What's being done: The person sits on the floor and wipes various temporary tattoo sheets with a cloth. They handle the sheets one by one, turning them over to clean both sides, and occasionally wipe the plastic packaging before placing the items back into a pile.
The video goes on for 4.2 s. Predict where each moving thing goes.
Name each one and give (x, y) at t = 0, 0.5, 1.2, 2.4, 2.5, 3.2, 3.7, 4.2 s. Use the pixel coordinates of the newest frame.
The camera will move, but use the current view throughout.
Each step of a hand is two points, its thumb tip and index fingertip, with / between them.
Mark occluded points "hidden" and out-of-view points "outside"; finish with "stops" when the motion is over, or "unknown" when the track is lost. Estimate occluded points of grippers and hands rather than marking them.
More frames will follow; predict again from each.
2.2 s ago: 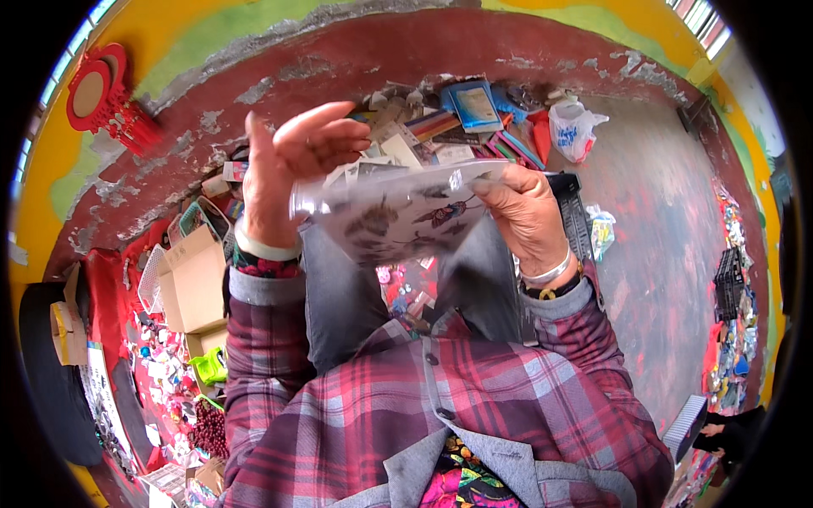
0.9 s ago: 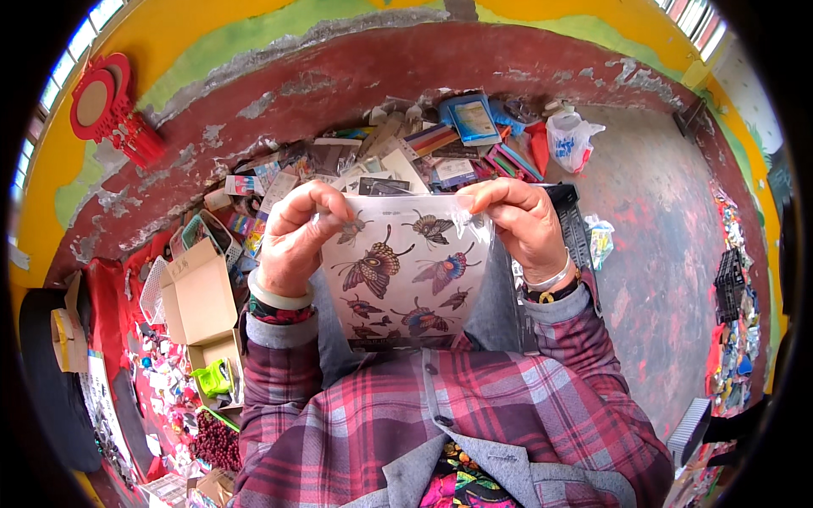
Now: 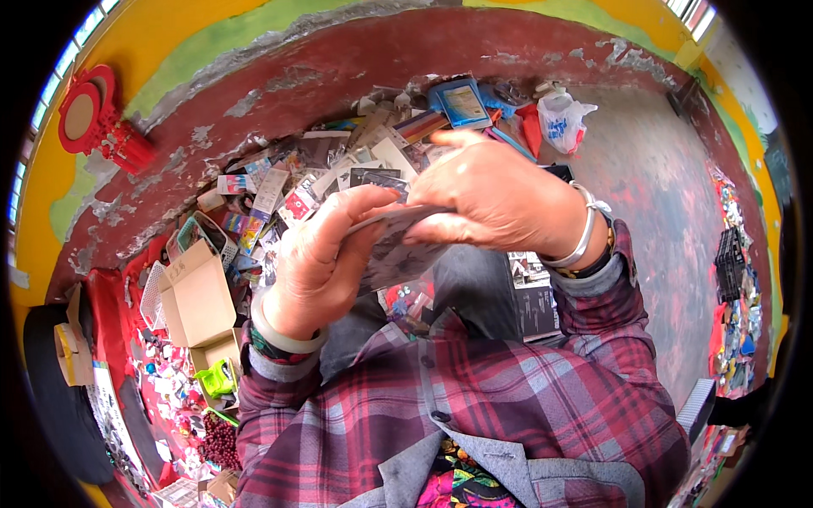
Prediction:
butterfly tattoo sheet in plastic sleeve: (396, 248) (391, 253) (370, 197) (397, 241) (397, 244) (404, 245) (414, 224) (605, 201)
left hand: (370, 226)/(383, 197) (331, 219)/(331, 191) (263, 203)/(264, 189) (330, 238)/(340, 226) (321, 224)/(334, 220) (317, 226)/(328, 221) (319, 242)/(329, 237) (325, 226)/(341, 221)
right hand: (413, 231)/(432, 207) (463, 208)/(467, 209) (518, 203)/(454, 197) (495, 216)/(477, 205) (492, 216)/(475, 208) (492, 215)/(478, 223) (484, 230)/(470, 228) (621, 252)/(621, 252)

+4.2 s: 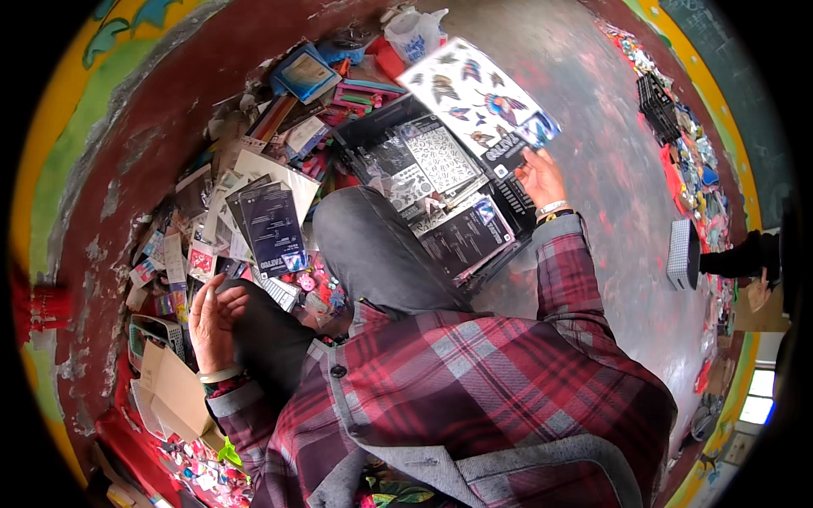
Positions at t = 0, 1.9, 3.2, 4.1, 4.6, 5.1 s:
butterfly tattoo sheet in plastic sleeve: (479, 107) (374, 146) stops
stack of tattoo packs with butterfly front and dark backs: (271, 229) (271, 229) (280, 228) (171, 202) (170, 234) (196, 208)
left hand: (206, 291)/(219, 275) (202, 333)/(208, 354) (303, 280)/(303, 275) (191, 252)/(212, 238) (138, 259)/(135, 239) (161, 233)/(156, 220)
right hand: (525, 149)/(525, 149) (360, 99)/(363, 94) (284, 193)/(277, 173) (200, 182)/(187, 182) (205, 244)/(168, 244) unknown

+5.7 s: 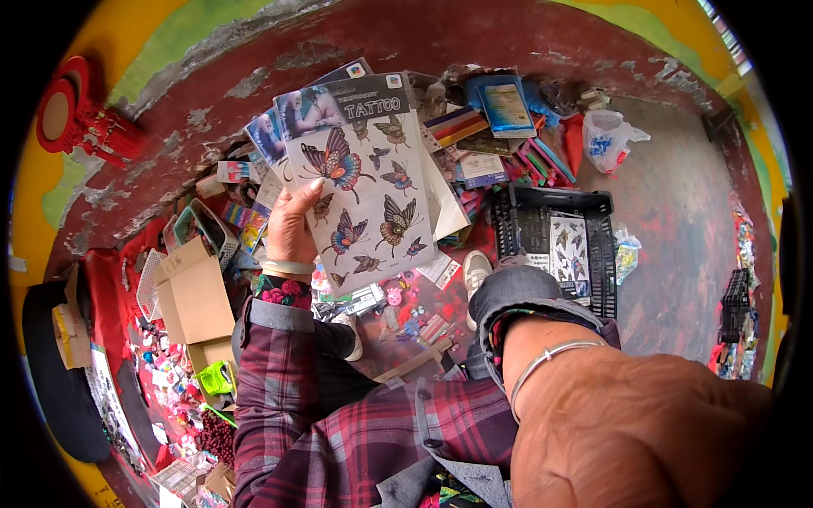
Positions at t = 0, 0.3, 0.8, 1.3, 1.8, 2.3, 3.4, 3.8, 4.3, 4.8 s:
stack of tattoo packs with butterfly front and dark backs: (358, 180) (362, 173) (356, 178) (367, 184) (401, 159) (371, 205) (299, 189) (335, 214) (307, 174) (268, 157)
yellow skull tattoo sheet: hidden hidden hidden (329, 228) (324, 180) (340, 234) (457, 131) (422, 183) (385, 191) (358, 167)
left hand: (315, 185)/(317, 168) (307, 184)/(310, 169) (303, 176)/(319, 166) (307, 187)/(309, 168) (276, 184)/(279, 169) (304, 184)/(305, 172) (265, 176)/(273, 170) (330, 181)/(342, 179) (332, 183)/(337, 174) (307, 176)/(312, 167)

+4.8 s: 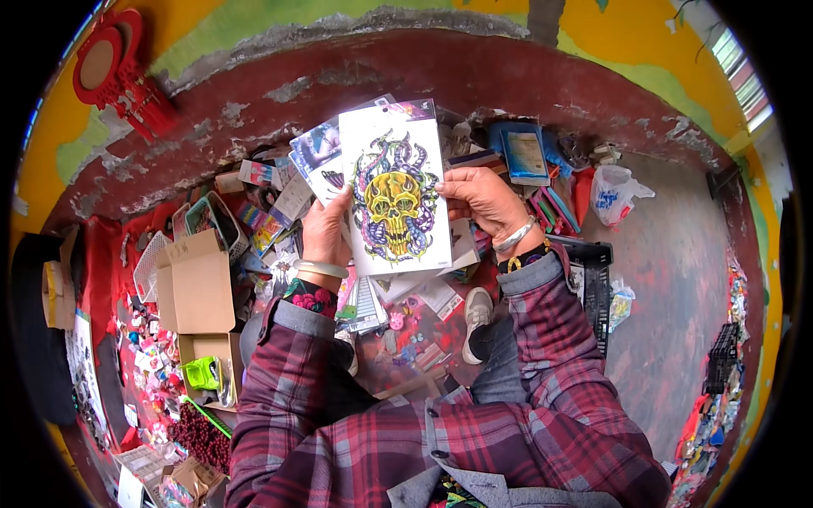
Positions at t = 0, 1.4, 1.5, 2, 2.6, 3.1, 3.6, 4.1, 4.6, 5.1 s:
stack of tattoo packs with butterfly front and dark backs: (320, 163) (414, 273) (415, 274) (382, 212) (409, 276) (394, 292) (425, 282) (431, 280) (412, 324) (421, 266)
yellow skull tattoo sheet: (395, 189) (394, 172) (394, 171) (425, 112) (370, 203) (386, 206) (408, 180) (387, 188) (421, 223) (374, 192)
left hand: (344, 189)/(349, 182) (354, 196)/(358, 186) (355, 198)/(360, 186) (345, 196)/(352, 190) (349, 196)/(365, 187) (356, 196)/(363, 180) (340, 185)/(371, 184) (358, 190)/(371, 186) (388, 215)/(398, 215) (347, 188)/(355, 184)
right hand: (438, 183)/(433, 190) (439, 196)/(428, 177) (444, 193)/(432, 182) (462, 164)/(454, 142) (415, 212)/(425, 157) (418, 204)/(432, 157) (450, 168)/(442, 163) (446, 164)/(430, 166) (458, 153)/(452, 148) (608, 169)/(595, 158)

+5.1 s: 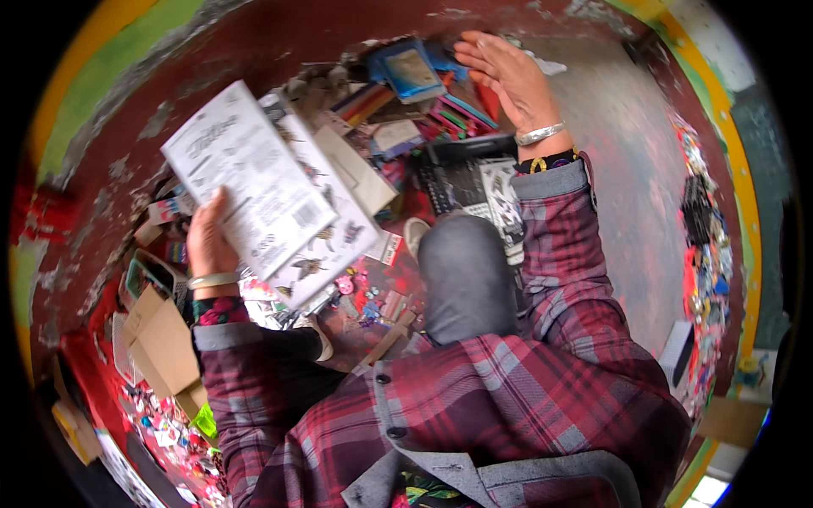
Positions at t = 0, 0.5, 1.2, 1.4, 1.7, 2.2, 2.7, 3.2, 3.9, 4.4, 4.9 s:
stack of tattoo packs with butterfly front and dark backs: (324, 229) (306, 224) (332, 244) (333, 247) (328, 271) (292, 260) (331, 267) (329, 313) (339, 307) (344, 294) (336, 171)
yellow skull tattoo sheet: (248, 180) (242, 192) (262, 182) (265, 174) (268, 181) (228, 183) (256, 168) (332, 212) (322, 200) (307, 195) (280, 195)
grey-purple cloth: hidden (448, 228) (475, 165) (440, 88) (249, 174) (281, 175) (288, 158) (295, 126) (321, 110) (333, 92) (263, 198)
left hand: (218, 190)/(228, 182) (216, 196)/(223, 187) (237, 192)/(248, 180) (239, 184)/(251, 173) (237, 191)/(251, 179) (203, 194)/(218, 177) (249, 187)/(265, 174) (312, 223)/(315, 188) (299, 221)/(300, 183) (279, 207)/(289, 188) (234, 190)/(256, 180)
right hand: (483, 49)/(467, 44) (494, 232)/(490, 235) (504, 158)/(492, 148) (485, 91)/(465, 64) (267, 193)/(247, 169) (305, 211)/(279, 200) (303, 179)/(283, 157) (307, 158)/(291, 135) (340, 129)/(320, 103) (353, 96)/(341, 56) (284, 237)/(250, 221)

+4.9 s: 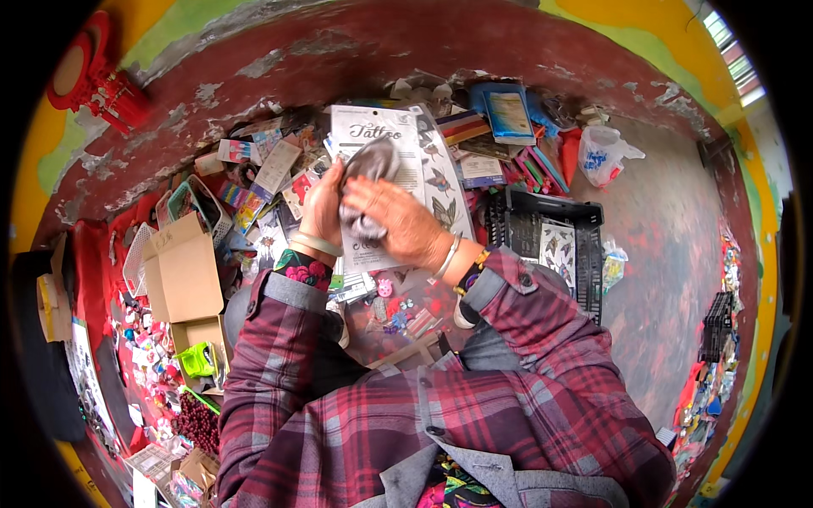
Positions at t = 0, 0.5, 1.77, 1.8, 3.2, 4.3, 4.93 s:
stack of tattoo packs with butterfly front and dark backs: (438, 184) (430, 169) (375, 148) (377, 148) (388, 103) (432, 283) (428, 275)
yellow skull tattoo sheet: (379, 184) (351, 161) (318, 161) (320, 162) (342, 148) (409, 202) (401, 199)
grey-purple cloth: (368, 180) (359, 202) (391, 233) (385, 233) (443, 206) (433, 130) (409, 151)
left hand: (338, 161)/(361, 160) (310, 152)/(337, 144) (277, 154)/(297, 139) (281, 153)/(301, 140) (306, 151)/(311, 135) (393, 207)/(405, 189) (384, 197)/(394, 181)
right hand: (371, 224)/(349, 196) (377, 245)/(355, 236) (378, 248)/(375, 222) (373, 246)/(370, 214) (450, 149)/(447, 151) (431, 148)/(423, 114) (423, 155)/(412, 131)

